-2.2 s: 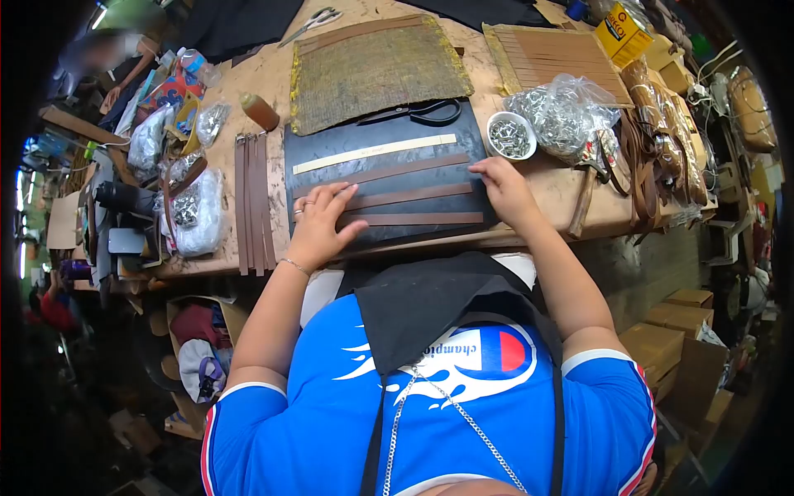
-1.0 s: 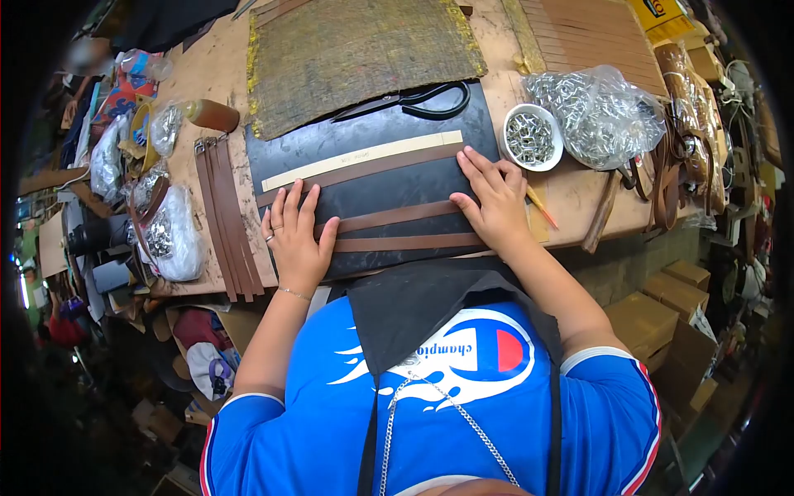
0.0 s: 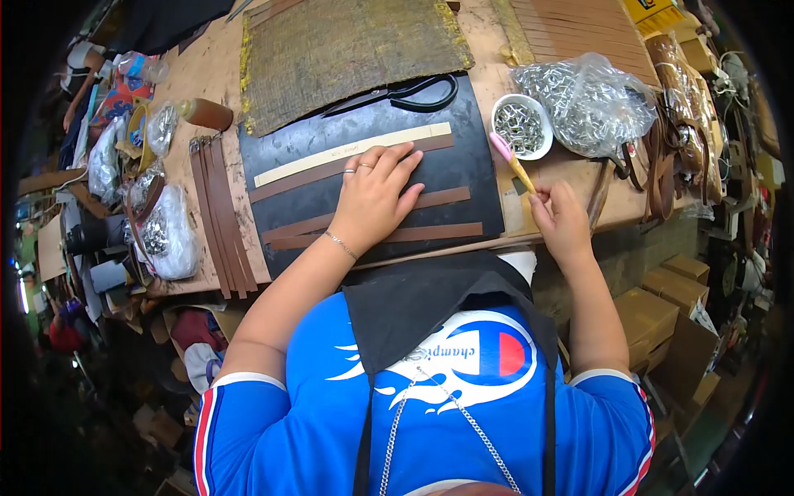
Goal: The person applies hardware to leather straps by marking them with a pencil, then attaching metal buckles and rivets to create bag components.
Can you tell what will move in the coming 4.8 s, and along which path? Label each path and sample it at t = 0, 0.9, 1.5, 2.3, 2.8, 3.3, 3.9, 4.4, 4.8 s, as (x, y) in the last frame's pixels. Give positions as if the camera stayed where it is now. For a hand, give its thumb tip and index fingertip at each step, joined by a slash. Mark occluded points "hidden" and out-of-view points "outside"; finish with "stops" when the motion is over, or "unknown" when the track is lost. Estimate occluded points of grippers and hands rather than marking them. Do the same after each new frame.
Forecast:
brown leather strap: (347, 162) (344, 165) (344, 166) (345, 165) (346, 165) (345, 181) (344, 115) stops
brown leather strap: (329, 222) (329, 222) (329, 222) (329, 222) (329, 222) (329, 222) (329, 222) (354, 191) (346, 164)
yellow pen with pink cap: (519, 171) (486, 126) (491, 135) (485, 139) (507, 141) (432, 151) (444, 154) (448, 182) (448, 194)
right hand: (535, 198)/(541, 192) (433, 114)/(454, 130) (439, 121)/(459, 138) (434, 125)/(456, 142) (455, 125)/(465, 140) (451, 158)/(442, 143) (462, 163)/(453, 150) (464, 186)/(453, 169) (465, 181)/(448, 156)

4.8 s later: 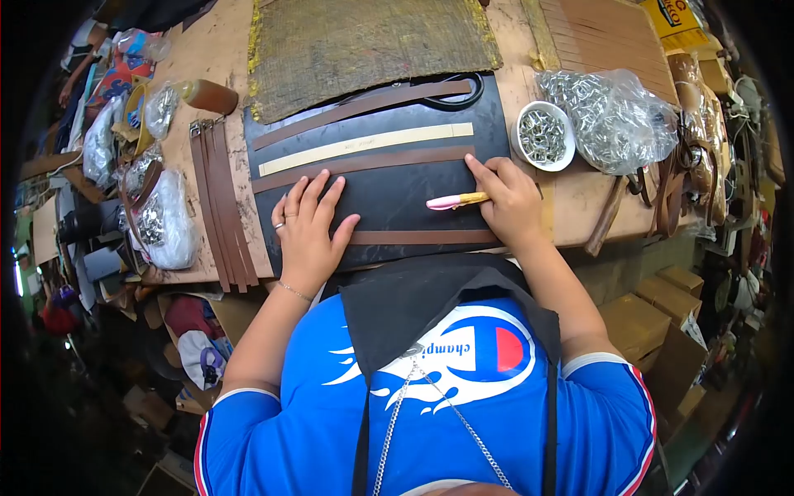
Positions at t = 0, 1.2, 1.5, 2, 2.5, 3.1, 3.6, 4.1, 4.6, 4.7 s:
yellow pen with pink cap: (466, 198) (463, 193) (464, 192) (464, 192) (464, 189) (522, 136) (529, 140) (532, 172) (527, 153) (522, 139)
left hand: (352, 218)/(342, 184) (353, 217)/(339, 177) (355, 216)/(339, 175) (367, 203)/(355, 165) (433, 171)/(443, 145) stops
right hand: (483, 186)/(469, 159) (479, 179)/(469, 145) (480, 175)/(468, 146) (480, 178)/(469, 145) (480, 178)/(470, 145) (472, 101)/(485, 108) (484, 108)/(487, 118) (510, 145)/(497, 136) (475, 127)/(482, 131) (462, 120)/(476, 128)

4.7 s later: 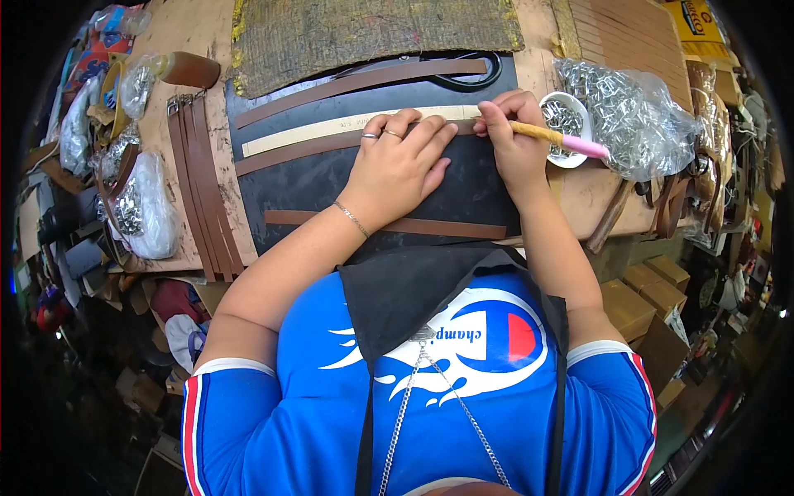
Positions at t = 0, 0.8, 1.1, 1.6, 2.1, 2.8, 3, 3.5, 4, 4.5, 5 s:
brown leather strap: (356, 139) (356, 138) (356, 138) (356, 137) (359, 138) (359, 139) (386, 188) (369, 176) (371, 218) (356, 234) (363, 234)
brown leather strap: (391, 224) (391, 224) (391, 224) (391, 224) (389, 221) (380, 162) (372, 163) (371, 155) (356, 146) (357, 149) (361, 131)
yellow pen with pink cap: (543, 134) (537, 134) (529, 139) (531, 135) (518, 255) (506, 196) (489, 189) (516, 210) (484, 199) stops
right hand: (479, 105)/(493, 115) (470, 106)/(493, 126) (470, 115)/(493, 135) (472, 115)/(491, 135) (490, 238)/(493, 226) (488, 159)/(486, 144) (476, 158)/(471, 138) (482, 163)/(486, 153) (474, 164)/(468, 147) (480, 166)/(478, 151) (479, 162)/(476, 146)

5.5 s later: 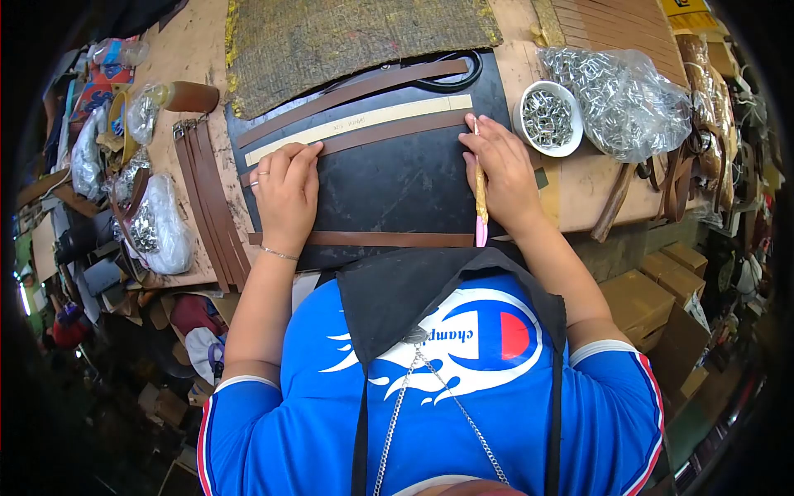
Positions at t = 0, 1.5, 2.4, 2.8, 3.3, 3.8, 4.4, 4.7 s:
yellow pen with pink cap: (480, 186) hidden (499, 97) (481, 95) (488, 111) (482, 115) (606, 218) (591, 235)
left hand: (314, 162)/(320, 147) (432, 130)/(444, 114) (426, 135)/(442, 114) stops

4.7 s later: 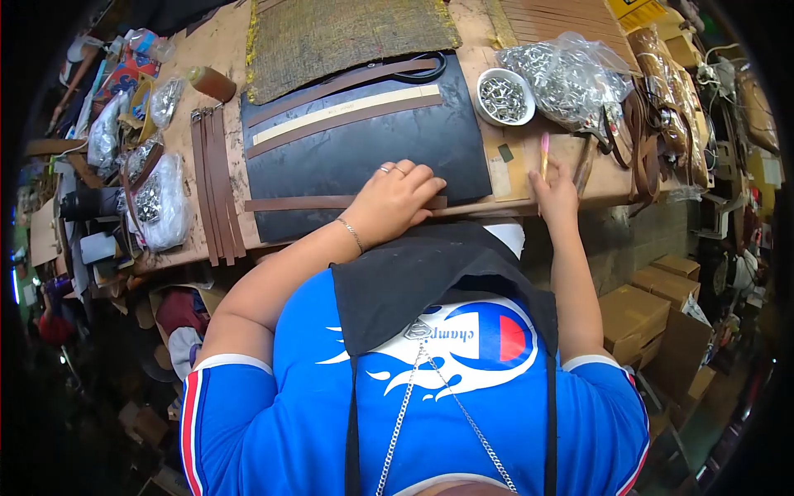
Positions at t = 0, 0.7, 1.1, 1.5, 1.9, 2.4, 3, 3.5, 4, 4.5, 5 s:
brown leather strap: (345, 202) (336, 194) (334, 182) (329, 185) (330, 187) (331, 191) (336, 190) (343, 187) (344, 184) (362, 197) (361, 192)
yellow pen with pink cap: (545, 161) (528, 164) stops
metal buckle ring: hidden (507, 98) (464, 116) (428, 138) (419, 140) (415, 150) (396, 154) (392, 174) (390, 178) (391, 185) (392, 185)
left hand: (426, 219)/(440, 189) (386, 170)/(380, 166) (384, 154)/(386, 156) (377, 157)/(377, 161) (377, 163)/(373, 168) (379, 166)/(374, 169) (390, 164)/(384, 169) (386, 175)/(385, 177) (374, 196)/(382, 175) (367, 192)/(389, 184) (372, 193)/(385, 179)
right hand: (532, 174)/(550, 167) (502, 101)/(505, 98) (471, 115)/(464, 115) (441, 137)/(432, 128) (429, 144)/(419, 131) (422, 154)/(425, 144) (395, 168)/(395, 144) (402, 181)/(392, 162) (395, 197)/(386, 165) (392, 207)/(378, 176) (401, 199)/(380, 173)

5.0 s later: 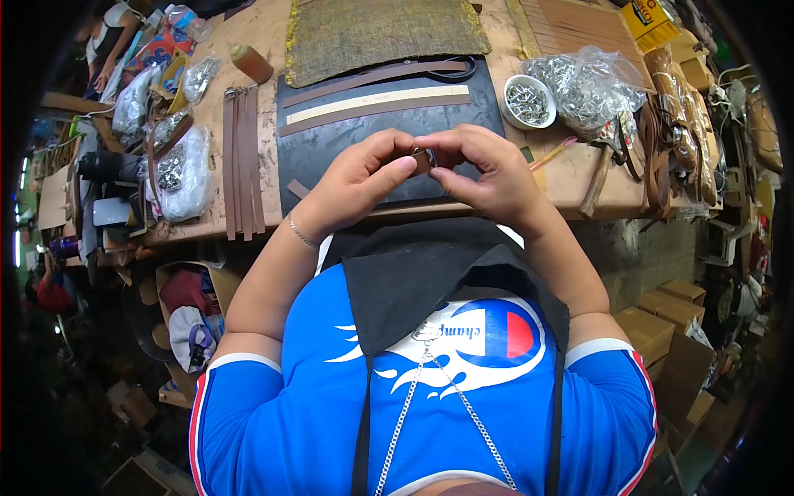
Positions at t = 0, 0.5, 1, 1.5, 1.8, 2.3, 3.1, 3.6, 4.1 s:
brown leather strap: (397, 166) (387, 160) (385, 154) (389, 158) (389, 158) (392, 160) (396, 164) (395, 160) (389, 166)
left hand: (410, 163)/(422, 155) (405, 162)/(414, 159) (406, 153)/(415, 150) (418, 164)/(424, 151) (413, 164)/(418, 159) (407, 165)/(416, 164) (409, 171)/(422, 167) (416, 170)/(423, 164) (419, 179)/(416, 163)
right hand: (436, 174)/(420, 146) (437, 166)/(418, 141) (437, 162)/(421, 133) (430, 169)/(420, 142) (430, 174)/(421, 142) (430, 182)/(419, 144) (432, 191)/(425, 157) (438, 182)/(430, 155) (445, 169)/(447, 147)

